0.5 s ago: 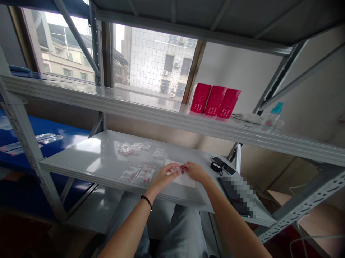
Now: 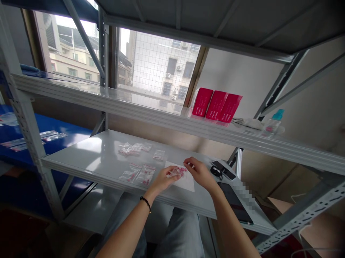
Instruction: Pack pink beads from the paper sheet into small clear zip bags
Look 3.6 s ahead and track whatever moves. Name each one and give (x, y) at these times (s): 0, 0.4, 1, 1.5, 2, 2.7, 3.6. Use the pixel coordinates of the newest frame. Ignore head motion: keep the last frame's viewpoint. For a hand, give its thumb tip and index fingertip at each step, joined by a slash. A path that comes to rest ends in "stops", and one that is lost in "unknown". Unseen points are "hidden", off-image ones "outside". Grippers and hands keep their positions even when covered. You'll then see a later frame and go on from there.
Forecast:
small clear zip bag: (176, 172) (175, 173) (172, 172) (172, 171) (172, 171) (173, 173) (162, 212)
left hand: (180, 176)/(181, 169) (180, 175)/(182, 171) (178, 172)/(180, 170) (178, 171)/(180, 170) (178, 171)/(180, 171) (177, 171)/(180, 173) (160, 199)/(161, 204)
right hand: (185, 165)/(183, 165) (190, 165)/(185, 164) (186, 170)/(183, 172) (184, 169)/(184, 172) (185, 169)/(183, 172) (180, 166)/(175, 168) (174, 202)/(174, 193)

